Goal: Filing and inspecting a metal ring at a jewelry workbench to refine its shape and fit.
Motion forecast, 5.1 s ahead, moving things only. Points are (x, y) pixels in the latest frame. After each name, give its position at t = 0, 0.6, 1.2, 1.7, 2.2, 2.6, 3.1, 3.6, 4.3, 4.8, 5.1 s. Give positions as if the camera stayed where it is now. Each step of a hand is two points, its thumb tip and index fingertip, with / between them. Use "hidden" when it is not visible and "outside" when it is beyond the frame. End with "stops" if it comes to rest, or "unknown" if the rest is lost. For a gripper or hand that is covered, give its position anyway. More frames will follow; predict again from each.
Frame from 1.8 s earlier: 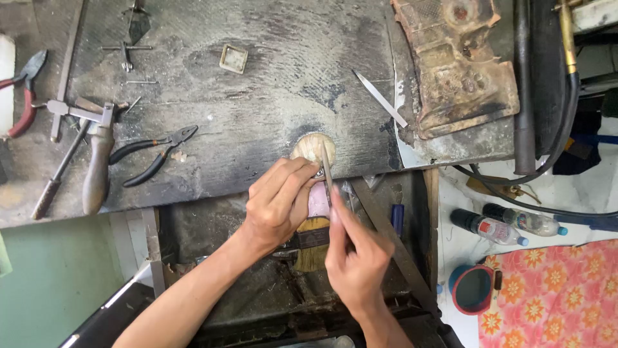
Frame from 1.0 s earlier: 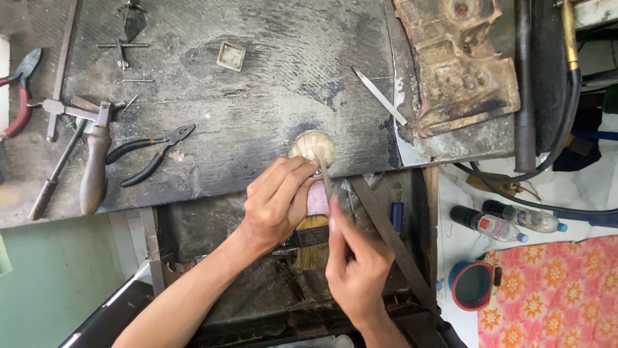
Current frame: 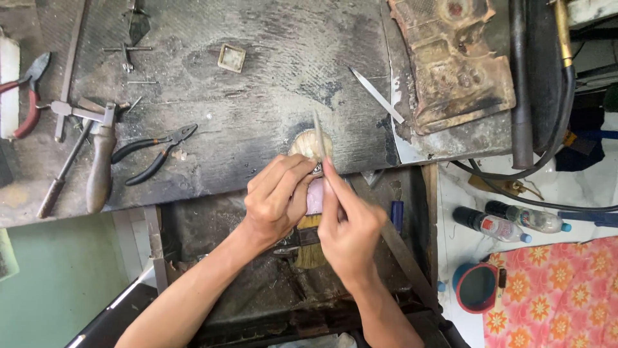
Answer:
silver ring: (318, 169) (318, 170) (325, 194) (328, 194) (326, 196) (325, 193) (329, 198) (331, 196) (329, 193) (319, 197) (319, 197)
metal hand file: (321, 141) (321, 158) (355, 161) (354, 162) (354, 163) (362, 162) (368, 159) (372, 158) (373, 156) (337, 159) (334, 160)
left hand: (310, 167)/(313, 165) (315, 167)/(318, 167) (317, 193)/(325, 175) (316, 191)/(325, 182) (317, 196)/(326, 187) (314, 194)/(326, 176) (321, 196)/(336, 183) (321, 198)/(333, 186) (322, 199)/(329, 180) (327, 209)/(320, 176) (327, 211)/(321, 183)
right hand: (326, 186)/(328, 165) (323, 201)/(318, 183) (321, 199)/(330, 189) (324, 196)/(335, 181) (323, 200)/(331, 189) (322, 200)/(334, 190) (321, 203)/(338, 191) (321, 202)/(338, 188) (323, 201)/(338, 187) (322, 198)/(319, 187) (322, 198)/(317, 188)

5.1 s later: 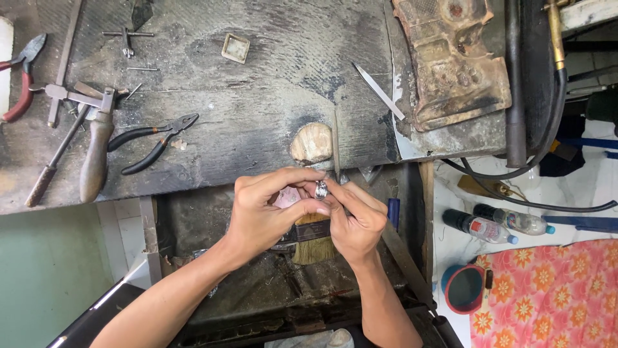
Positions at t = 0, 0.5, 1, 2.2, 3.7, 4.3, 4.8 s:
silver ring: (322, 189) (323, 183) (325, 186) (324, 191) (333, 136) stops
metal hand file: (336, 153) (354, 154) (355, 154) (347, 149) (343, 155) (338, 129) (365, 165)
left hand: (329, 202)/(324, 174) (320, 189)/(323, 170) (317, 189)/(326, 173) (329, 198)/(324, 177) (336, 142)/(330, 137) (338, 140)/(332, 137) (340, 140)/(336, 136)
right hand: (324, 191)/(319, 181) (327, 188)/(328, 178) (326, 191)/(329, 182) (332, 186)/(332, 171) (351, 196)/(349, 175) (340, 171)/(344, 149) (370, 207)/(371, 187)

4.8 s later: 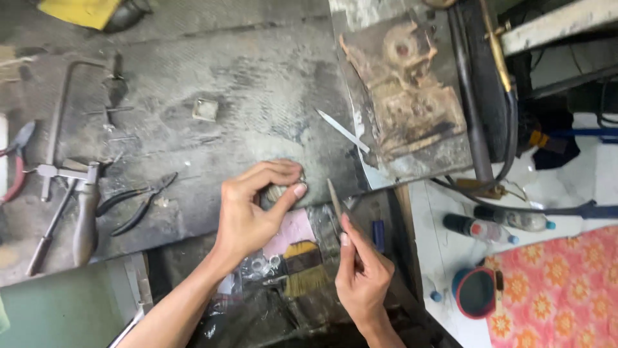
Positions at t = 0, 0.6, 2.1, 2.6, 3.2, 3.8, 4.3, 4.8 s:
metal hand file: (336, 201) (309, 184) (312, 185) (300, 166) (304, 173) (317, 198) (308, 177) (299, 167)
right hand: (344, 240)/(344, 221) (319, 221)/(318, 203) (319, 218)/(317, 203) (317, 204)/(305, 191) (322, 207)/(308, 194) (330, 233)/(327, 217) (320, 211)/(317, 193) (316, 200)/(301, 189)

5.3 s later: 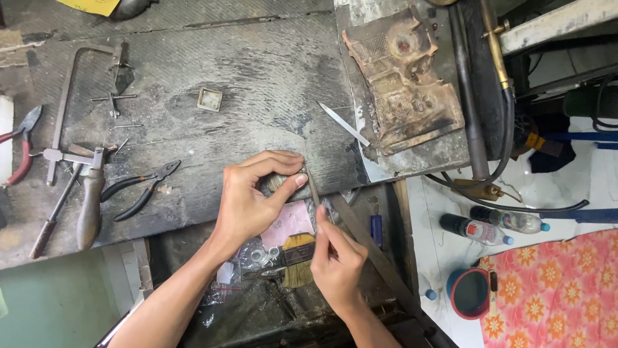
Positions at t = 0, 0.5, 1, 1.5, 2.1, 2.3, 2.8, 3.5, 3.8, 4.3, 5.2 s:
silver ring: (302, 171) (302, 171) (303, 170) (302, 172) (302, 170) (303, 170) (303, 171) (303, 170) (301, 170) (305, 177) (303, 185)
metal hand file: (314, 190) (306, 154) (314, 191) (304, 156) (309, 161) (314, 191) (308, 161) (308, 154) (333, 178) (328, 190) (315, 195)
left hand: (303, 176)/(302, 172) (305, 177)/(301, 173) (306, 176)/(302, 172) (302, 176)/(301, 174) (306, 176)/(302, 172) (306, 175)/(302, 171) (304, 176)/(301, 174) (304, 177)/(302, 171) (305, 177)/(302, 169) (306, 189)/(305, 184) (299, 202)/(301, 189)
right hand: (320, 227)/(315, 212) (311, 188)/(309, 173) (317, 227)/(315, 214) (313, 188)/(304, 176) (311, 196)/(311, 183) (311, 223)/(311, 213) (314, 198)/(306, 184) (316, 192)/(314, 171) (333, 212)/(336, 193) (333, 224)/(335, 200) (321, 231)/(321, 215)

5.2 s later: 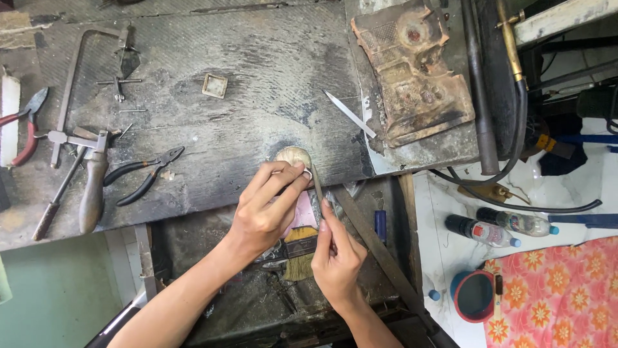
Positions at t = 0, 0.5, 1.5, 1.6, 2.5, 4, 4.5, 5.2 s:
metal hand file: (318, 187) (311, 161) (306, 153) (316, 179) (307, 157) (330, 168) (313, 171) (315, 186)
right hand: (323, 224)/(323, 207) (319, 194)/(313, 182) (316, 189)/(307, 175) (321, 213)/(313, 198) (320, 192)/(307, 181) (337, 202)/(329, 182) (320, 208)/(312, 195) (319, 222)/(313, 208)

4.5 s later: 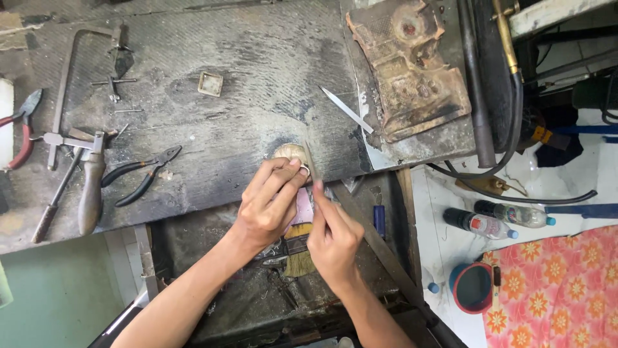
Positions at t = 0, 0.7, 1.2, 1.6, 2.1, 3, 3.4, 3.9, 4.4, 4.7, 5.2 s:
silver ring: (304, 171) (304, 170) (302, 169) (303, 171) (304, 171) (304, 170) (302, 170) (304, 170) (304, 171) (305, 169) (311, 189)
metal hand file: (312, 167) (314, 182) (308, 151) (314, 177) (310, 154) (312, 166) (308, 155) (317, 180) (309, 164) (300, 146) (322, 152)
left hand: (298, 185)/(306, 176) (296, 186)/(306, 175) (299, 188)/(300, 174) (300, 187)/(300, 174) (297, 189)/(309, 176) (294, 187)/(307, 176) (299, 189)/(303, 172) (299, 186)/(302, 173) (294, 188)/(307, 176) (297, 184)/(309, 174) (310, 195)/(309, 187)
right hand: (319, 204)/(311, 191) (318, 218)/(313, 204) (314, 194)/(311, 180) (315, 210)/(315, 196) (317, 191)/(308, 180) (316, 198)/(307, 187) (319, 191)/(310, 178) (322, 211)/(319, 202) (327, 195)/(311, 187) (324, 182)/(307, 167) (322, 187)/(317, 176)

